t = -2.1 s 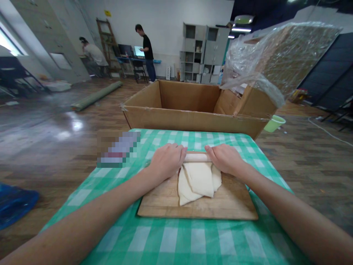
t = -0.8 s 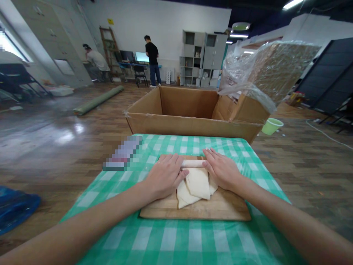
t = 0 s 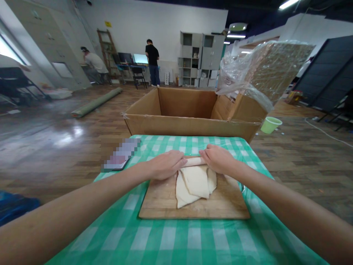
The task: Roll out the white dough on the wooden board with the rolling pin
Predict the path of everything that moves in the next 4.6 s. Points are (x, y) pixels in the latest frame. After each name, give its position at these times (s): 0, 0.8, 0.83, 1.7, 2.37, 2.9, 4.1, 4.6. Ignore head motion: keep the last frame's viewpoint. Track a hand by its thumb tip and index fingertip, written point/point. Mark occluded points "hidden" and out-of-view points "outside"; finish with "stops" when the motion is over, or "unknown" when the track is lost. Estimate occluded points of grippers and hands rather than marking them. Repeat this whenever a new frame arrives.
wooden rolling pin: (193, 161) (194, 164) (193, 164) (194, 168) (194, 166) (195, 177) (196, 166) (196, 180)
left hand: (187, 161)/(182, 165) (180, 161)/(177, 165) (180, 162)/(177, 165) (182, 165)/(180, 165) (183, 164)/(180, 165) (189, 181)/(182, 163) (191, 162)/(187, 157) (193, 190)/(185, 166)
right hand: (201, 152)/(206, 159) (208, 157)/(210, 160) (208, 157)/(210, 159) (206, 162)/(208, 160) (206, 162)/(208, 161) (206, 182)/(209, 161) (202, 163)/(199, 157) (203, 189)/(208, 164)

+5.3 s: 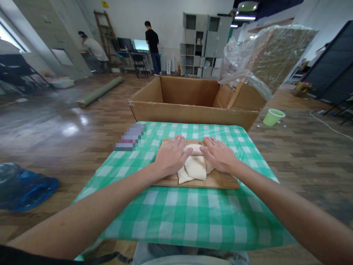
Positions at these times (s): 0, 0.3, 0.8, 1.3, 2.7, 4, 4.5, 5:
wooden rolling pin: (195, 151) (195, 148) (195, 161) (196, 165) (195, 177) (192, 178) (191, 179) (190, 182)
left hand: (191, 150)/(186, 140) (191, 145)/(188, 137) (189, 173)/(189, 162) (193, 161)/(192, 149) (194, 198)/(196, 170) (187, 186)/(189, 162) (181, 183)/(187, 168) (182, 188)/(187, 166)
right hand: (201, 149)/(202, 141) (199, 144)/(201, 138) (209, 164)/(207, 161) (205, 157)/(205, 154) (205, 194)/(204, 169) (203, 175)/(208, 177) stops

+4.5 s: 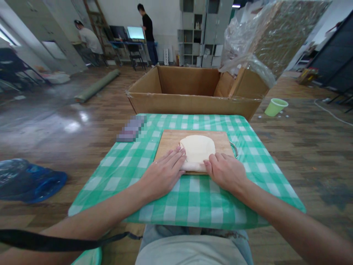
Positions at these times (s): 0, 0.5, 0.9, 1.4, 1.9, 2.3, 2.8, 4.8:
wooden rolling pin: (192, 167) (191, 169) (193, 167) (206, 127) (208, 125) (217, 100) (211, 136) (194, 145)
white dough: (197, 152) (196, 152) (197, 151) (195, 153) (196, 151) (200, 128) (195, 150) (195, 150)
left hand: (183, 171)/(188, 157) (184, 176)/(188, 155) (183, 168)/(186, 152) (192, 143)/(188, 139) (192, 141)/(189, 137) (185, 133)/(195, 130) (169, 150)/(176, 149) (189, 137)/(189, 133)
right hand: (205, 161)/(211, 164) (205, 162)/(211, 164) (206, 159)/(212, 165) (206, 137)/(211, 141) (205, 144)/(206, 138) (214, 131)/(213, 125) (219, 144)/(225, 153) (200, 133)/(201, 130)

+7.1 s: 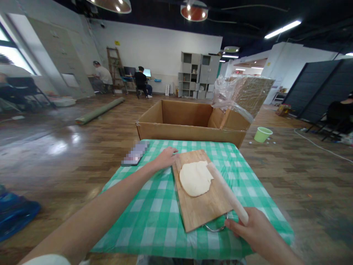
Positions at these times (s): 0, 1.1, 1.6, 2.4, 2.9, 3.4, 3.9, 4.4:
wooden rolling pin: (228, 193) (232, 177) (264, 149) (243, 143) (224, 142) (210, 143) (218, 145) (224, 149)
white dough: (196, 178) (200, 176) (214, 169) (201, 165) (197, 171) (194, 174) stops
wooden cutting board: (200, 186) (204, 184) (214, 172) (197, 174) (195, 178) (193, 182) (191, 167) (191, 167)
left hand: (178, 155)/(179, 155) (181, 156)/(177, 161) (182, 167)/(176, 174) (178, 159)/(180, 167) (174, 177)/(171, 189) (173, 182)/(169, 192) (174, 176)/(170, 176) (168, 152)/(172, 152)
right hand: (227, 222)/(239, 231) (240, 204)/(238, 204) (249, 167)/(255, 165) (231, 146)/(234, 150) (212, 155)/(220, 157) (208, 159)/(210, 160) (209, 159)/(214, 157) (212, 160)/(218, 155)

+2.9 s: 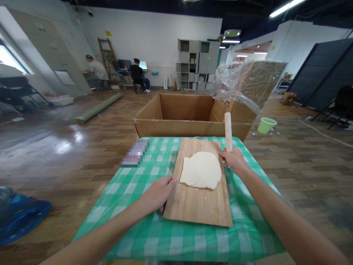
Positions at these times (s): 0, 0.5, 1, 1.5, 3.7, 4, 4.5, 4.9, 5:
wooden rolling pin: (229, 138) (214, 139) (222, 141) (229, 145) (196, 149) (196, 153) (198, 163) (200, 171) (200, 171)
white dough: (201, 170) (198, 173) (198, 172) (198, 172) (195, 160) (194, 160) (197, 160) stops
wooden cutting board: (199, 177) (197, 181) (195, 166) stops
left hand: (177, 179)/(175, 190) (176, 183)/(172, 193) (176, 177)/(172, 176) (169, 151)/(173, 150) (191, 142)/(191, 139) (192, 150)/(191, 149) (195, 168)/(190, 154) (195, 190)/(192, 168) (195, 193)/(192, 170)
right hand: (217, 152)/(225, 154) (212, 156)/(215, 156) (213, 156)/(219, 153) (217, 157)/(222, 151) (200, 141)/(199, 138) (200, 148)/(202, 143) (203, 164)/(208, 150) (206, 186)/(209, 164) (207, 189)/(210, 166)

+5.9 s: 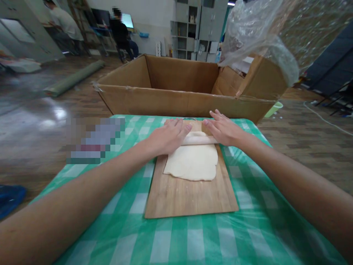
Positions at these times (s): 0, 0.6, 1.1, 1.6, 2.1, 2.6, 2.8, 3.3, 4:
wooden rolling pin: (196, 140) (198, 149) (203, 176) (195, 140) (194, 135) (194, 142) (196, 151) (200, 180) (192, 137)
white dough: (192, 159) (195, 159) (195, 165) (193, 159) (192, 160) (192, 158) (193, 159) (197, 169) (191, 160)
left hand: (188, 132)/(188, 126) (194, 151)/(187, 136) (199, 213)/(193, 172) (191, 133)/(187, 125) (185, 124)/(189, 119) unknown
right hand: (204, 123)/(204, 123) (207, 145)/(208, 134) (217, 202)/(218, 164) (203, 134)/(197, 130) (197, 116)/(198, 124) (198, 136)/(201, 128) (201, 156)/(205, 135) (206, 233)/(212, 173) (196, 126)/(198, 118)

